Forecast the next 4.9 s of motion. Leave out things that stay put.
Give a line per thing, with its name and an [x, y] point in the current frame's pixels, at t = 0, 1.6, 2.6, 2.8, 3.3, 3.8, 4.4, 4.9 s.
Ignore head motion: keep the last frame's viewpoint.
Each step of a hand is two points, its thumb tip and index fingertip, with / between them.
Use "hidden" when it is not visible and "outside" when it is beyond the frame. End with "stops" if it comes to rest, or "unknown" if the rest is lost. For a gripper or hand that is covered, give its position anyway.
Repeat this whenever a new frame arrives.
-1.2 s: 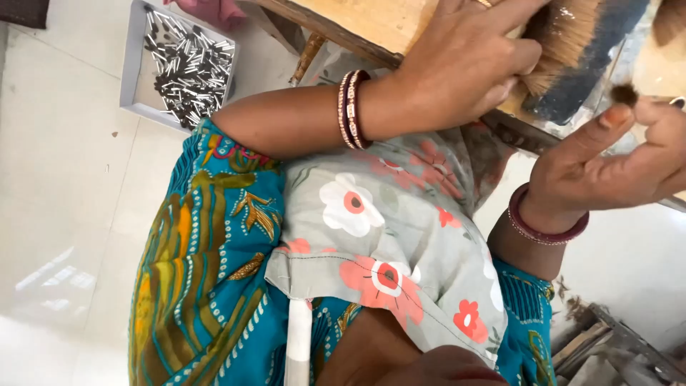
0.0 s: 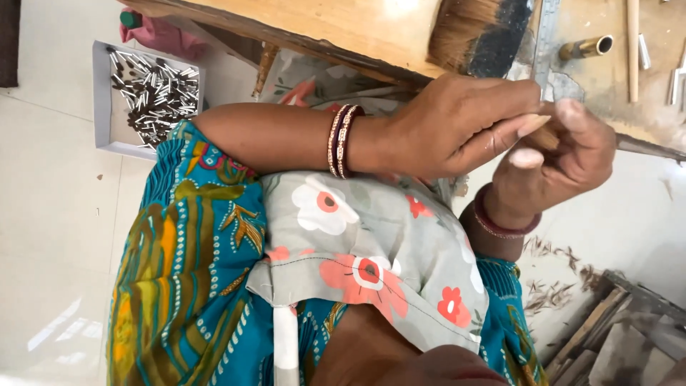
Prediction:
brass tube: [585, 48] [585, 48] [604, 79] [608, 73] [608, 72] [572, 92] [608, 81] [608, 81]
tuft of brown bristles: [543, 136] [611, 67] [598, 77] [603, 71] [601, 70] hidden hidden hidden
right hand: [515, 162]/[561, 112] [580, 85]/[652, 57] [567, 73]/[592, 83] [567, 74]/[590, 83] [568, 68]/[592, 83] [581, 95]/[584, 91] [629, 138]/[605, 132] [579, 133]/[582, 129]

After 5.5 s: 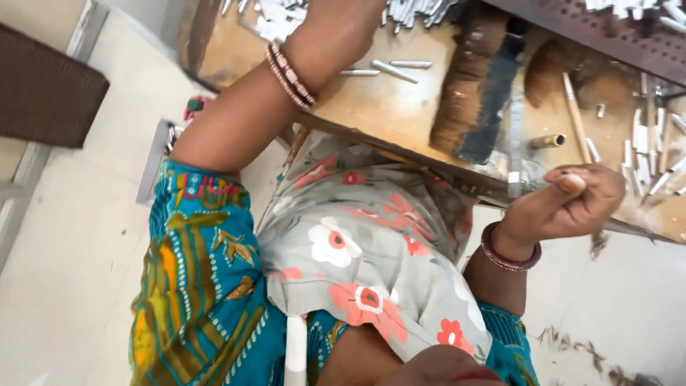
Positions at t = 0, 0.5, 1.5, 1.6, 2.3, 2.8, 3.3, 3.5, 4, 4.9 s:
metal-tipped wooden stick: [577, 118] [577, 118] [577, 118] [577, 118] [577, 118] [577, 118] [577, 118] [577, 118] [559, 95] [488, 154]
tuft of brown bristles: hidden hidden [538, 148] [520, 147] [516, 157] [513, 164] [510, 164] [509, 164] hidden hidden
silver metal ferrule: hidden hidden [505, 154] [497, 145] [486, 154] [482, 155] [487, 159] [486, 160] [463, 108] [459, 94]
left hand: [370, 19]/[374, 14] outside [485, 177]/[486, 166] [479, 159]/[485, 143] [468, 157]/[475, 138] [471, 158]/[478, 141] [478, 169]/[484, 151] [480, 170]/[487, 154] [464, 125]/[458, 123] [457, 107]/[455, 108]
right hand: [577, 182]/[573, 179] [562, 191]/[553, 187] [537, 151]/[544, 142] [535, 153]/[540, 141] [507, 166]/[519, 157] [509, 189]/[532, 154] [486, 225]/[541, 150] [495, 221]/[538, 152] [561, 113]/[572, 118] [499, 162]/[511, 166]

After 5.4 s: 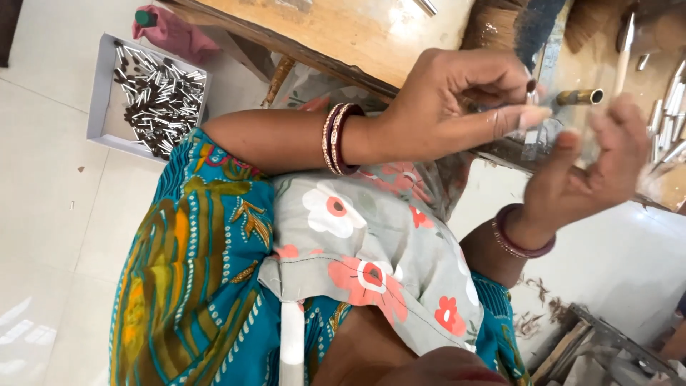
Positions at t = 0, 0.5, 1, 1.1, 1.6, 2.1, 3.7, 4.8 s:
metal-tipped wooden stick: [622, 73] [616, 86] stops
tuft of brown bristles: [531, 86] [524, 101] [519, 114] [520, 115] [550, 132] [547, 147] hidden hidden
silver metal ferrule: [528, 109] [525, 142] [510, 139] [511, 138] [535, 147] [540, 165] hidden hidden
left hand: [530, 108]/[507, 101] [530, 127]/[526, 120] [518, 101]/[507, 107] [521, 98]/[510, 106] [534, 160]/[525, 147] [475, 185]/[466, 164] [457, 100]/[507, 42] [472, 81]/[505, 26]
right hand: [569, 134]/[589, 116] [512, 163]/[518, 142] [501, 164]/[511, 150] [503, 162]/[513, 149] [484, 187]/[503, 174] [544, 177]/[549, 168] [507, 104]/[531, 95] [498, 78]/[502, 71]

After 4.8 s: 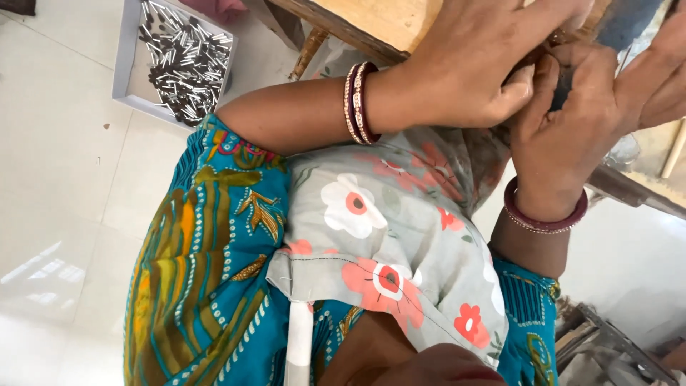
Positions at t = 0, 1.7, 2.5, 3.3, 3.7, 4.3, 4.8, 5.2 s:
brass tube: [667, 86] [667, 86] [667, 86] outside outside [670, 145] stops
tuft of brown bristles: [557, 43] hidden [679, 88] [662, 132] [655, 123] [664, 143] [672, 161] [645, 168]
left hand: [526, 67]/[577, 6] outside unknown
right hand: [558, 65]/[563, 59] [683, 107]/[677, 111] [593, 139]/outside [630, 114]/[646, 124] [619, 117]/[639, 133] [625, 139]/[645, 134] outside [675, 195]/[642, 182]

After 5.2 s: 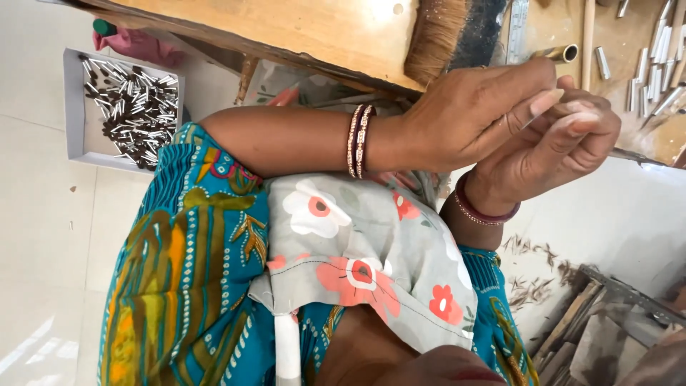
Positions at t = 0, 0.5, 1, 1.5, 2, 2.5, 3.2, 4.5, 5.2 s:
metal-tipped wooden stick: [587, 39] [587, 39] [587, 39] [587, 39] [587, 39] [587, 39] [587, 39] [631, 73] [492, 108]
tuft of brown bristles: [557, 107] [551, 109] [545, 110] [540, 111] [529, 114] [529, 118] [529, 123] hidden hidden
silver metal ferrule: hidden hidden hidden [471, 25] [512, 109] [510, 114] [499, 114] [468, 16] outside
left hand: [544, 108]/[546, 95] [550, 126]/[558, 102] outside [450, 26]/outside [480, 108]/[512, 86] [484, 114]/[508, 90] [493, 123]/[500, 97] [468, 43]/[472, 31] [466, 20]/[463, 29]
right hand: [587, 127]/[562, 123] [564, 133]/[565, 128] [600, 132]/[593, 120] [563, 127]/[559, 113] [554, 127]/[548, 110] [530, 132]/[543, 114] [507, 168]/[572, 107] [605, 94]/[607, 109] [497, 120]/[507, 121]

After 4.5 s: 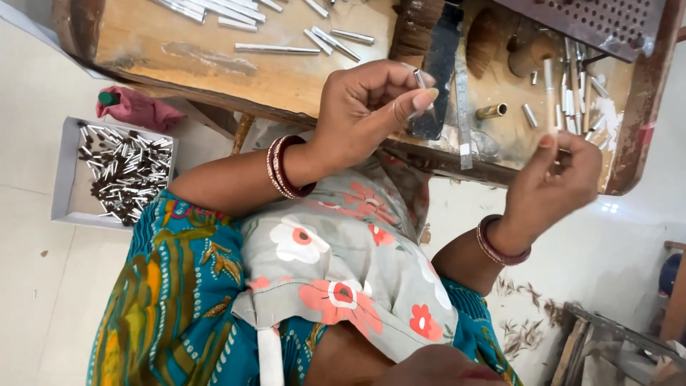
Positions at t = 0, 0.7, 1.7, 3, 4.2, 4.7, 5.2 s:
metal-tipped wooden stick: [551, 116] [446, 145] [479, 113] stops
silver metal ferrule: [421, 83] [417, 71] [454, 155] [477, 173] hidden hidden hidden
left hand: [424, 99]/[426, 92] [419, 85]/[420, 91] [445, 147]/[447, 134] [476, 183]/[466, 169] unknown
right hand: [540, 133]/[545, 144] [458, 155]/[466, 156] [448, 168]/[459, 149] [472, 196]/[496, 188] [514, 125]/[508, 115] [429, 128]/[450, 123] [418, 124]/[425, 116]

